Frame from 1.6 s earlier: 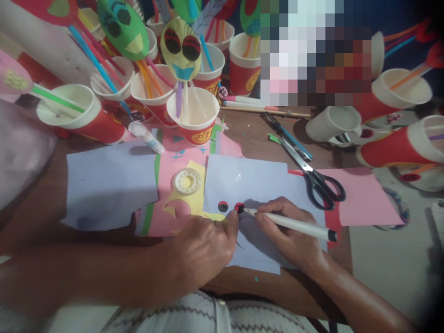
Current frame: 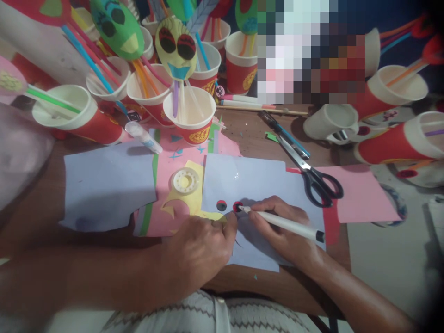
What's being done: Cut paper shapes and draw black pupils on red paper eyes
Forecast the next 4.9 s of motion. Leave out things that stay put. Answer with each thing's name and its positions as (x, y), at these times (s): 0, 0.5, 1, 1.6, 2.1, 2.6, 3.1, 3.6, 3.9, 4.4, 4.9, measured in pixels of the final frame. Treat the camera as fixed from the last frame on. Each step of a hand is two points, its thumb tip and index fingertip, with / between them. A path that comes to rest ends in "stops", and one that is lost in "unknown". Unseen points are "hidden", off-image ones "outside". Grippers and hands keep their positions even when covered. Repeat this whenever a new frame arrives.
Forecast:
left hand: (219, 232)/(229, 212) (218, 233)/(231, 213) (215, 235)/(228, 215) (212, 234)/(230, 213) stops

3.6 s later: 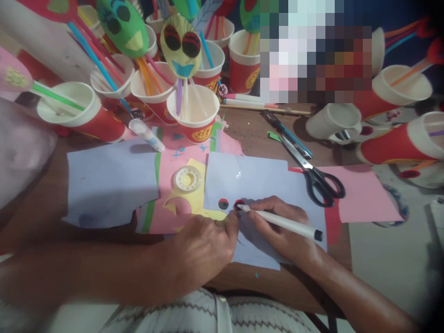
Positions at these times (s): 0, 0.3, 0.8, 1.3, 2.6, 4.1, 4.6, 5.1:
white marker with black tip: (280, 221) (281, 223) (284, 224) (281, 222) (281, 221) (297, 222) (287, 223) (287, 220)
left hand: (212, 234)/(232, 212) (213, 232)/(233, 212) (213, 233)/(233, 213) (213, 232)/(232, 212) (211, 234)/(231, 213) (221, 236)/(233, 214) stops
right hand: (252, 210)/(251, 213) (253, 210)/(253, 216) (256, 211)/(255, 218) (253, 211)/(251, 215) (252, 211)/(250, 212) (264, 210)/(263, 214) (259, 211)/(257, 215) (259, 208)/(257, 211)

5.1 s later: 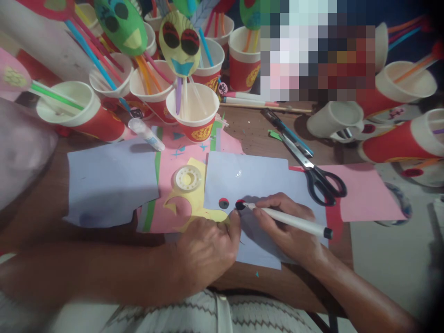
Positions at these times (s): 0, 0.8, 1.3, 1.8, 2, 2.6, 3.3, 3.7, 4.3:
white marker with black tip: (288, 219) (285, 219) (291, 217) (285, 216) (284, 217) (283, 218) (290, 217) (298, 204) (294, 212)
left hand: (224, 236)/(234, 213) (225, 236)/(233, 212) (222, 234)/(234, 212) (224, 235)/(234, 212) (224, 237)/(233, 212) (224, 235)/(233, 213) (226, 235)/(233, 213) (223, 236)/(235, 211) (221, 226)/(218, 233)
right hand: (259, 207)/(258, 210) (255, 208)/(253, 210) (260, 206)/(259, 207) (256, 206)/(255, 209) (254, 206)/(252, 209) (256, 206)/(254, 207) (260, 207)/(258, 209) (273, 194)/(271, 183) (270, 202)/(264, 194)

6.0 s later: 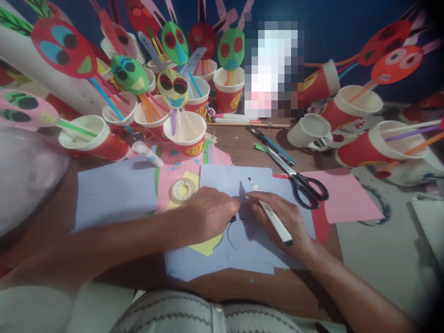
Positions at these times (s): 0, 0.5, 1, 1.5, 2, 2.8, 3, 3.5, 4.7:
white marker with black tip: (271, 213) (270, 213) (269, 212) (282, 219) (274, 225) (269, 222) (270, 222) (271, 222) (276, 219)
red paper eye with black pupil: (232, 217) (233, 217) (233, 218) (233, 204) stops
left hand: (227, 212)/(228, 214) (231, 212)/(227, 215) (227, 212)/(226, 216) (229, 199)/(228, 202) (227, 199)/(228, 203) stops
right hand: (256, 206)/(247, 198) (256, 206)/(247, 198) (255, 207)/(247, 199) (262, 210)/(249, 199) (252, 217)/(252, 219) (247, 215)/(246, 216) (246, 215)/(246, 216) (249, 215)/(248, 218) (252, 213)/(252, 216)

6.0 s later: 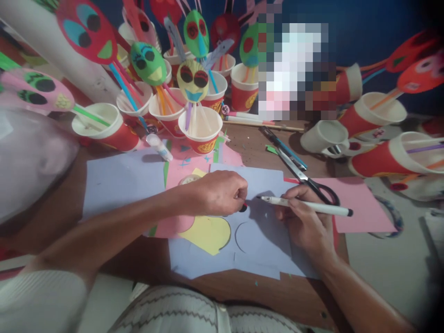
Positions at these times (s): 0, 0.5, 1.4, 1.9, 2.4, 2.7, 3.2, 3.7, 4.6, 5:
white marker with black tip: (306, 205) (281, 211) (239, 207) stops
red paper eye with black pupil: (243, 207) (209, 210) (213, 222) (211, 225) (214, 226) (215, 230) (218, 216) (228, 203) (231, 195) (231, 195)
black marker cap: hidden (187, 196) (189, 209) (186, 211) (189, 211) (190, 215) hidden hidden hidden (197, 197)
left hand: (238, 203)/(237, 207) (205, 207)/(204, 207) (205, 217)/(203, 219) (204, 221)/(203, 222) (206, 221)/(205, 221) (207, 226)/(207, 226) (212, 208)/(210, 214) (207, 199)/(208, 201) (205, 207)/(216, 206) (193, 175)/(208, 178)
right hand: (288, 197)/(287, 201) (267, 208)/(267, 194) (262, 212)/(251, 214) (224, 214)/(225, 225) (227, 218)/(227, 227) (223, 224)/(224, 231) (227, 209)/(231, 219) (235, 198)/(239, 209) (237, 192)/(239, 196) (247, 189)/(236, 188)

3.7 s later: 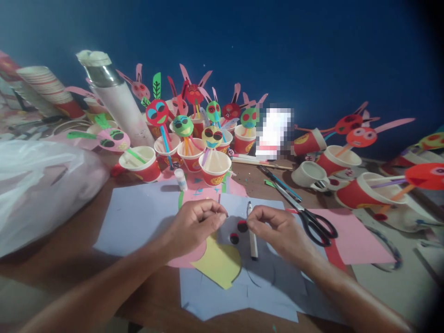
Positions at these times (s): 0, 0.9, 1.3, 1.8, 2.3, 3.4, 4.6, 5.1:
white marker with black tip: (252, 233) (252, 233) (252, 233) (249, 236) (267, 234) (288, 211) (268, 215) (265, 217)
black marker cap: hidden hidden (217, 219) (217, 216) (223, 211) (230, 220) stops
left hand: (226, 220)/(225, 223) (222, 229)/(232, 229) (214, 200)/(225, 203) (210, 190)/(226, 199) (220, 185)/(232, 195) (256, 271)/(250, 248) (256, 268)/(249, 244) (256, 267)/(249, 243)
right hand: (248, 221)/(252, 232) (247, 219)/(248, 224) (255, 216)/(245, 216) (262, 224)/(249, 221) (272, 221)/(267, 221) (267, 204)/(253, 208) (249, 216)/(254, 222) (248, 217)/(252, 223)

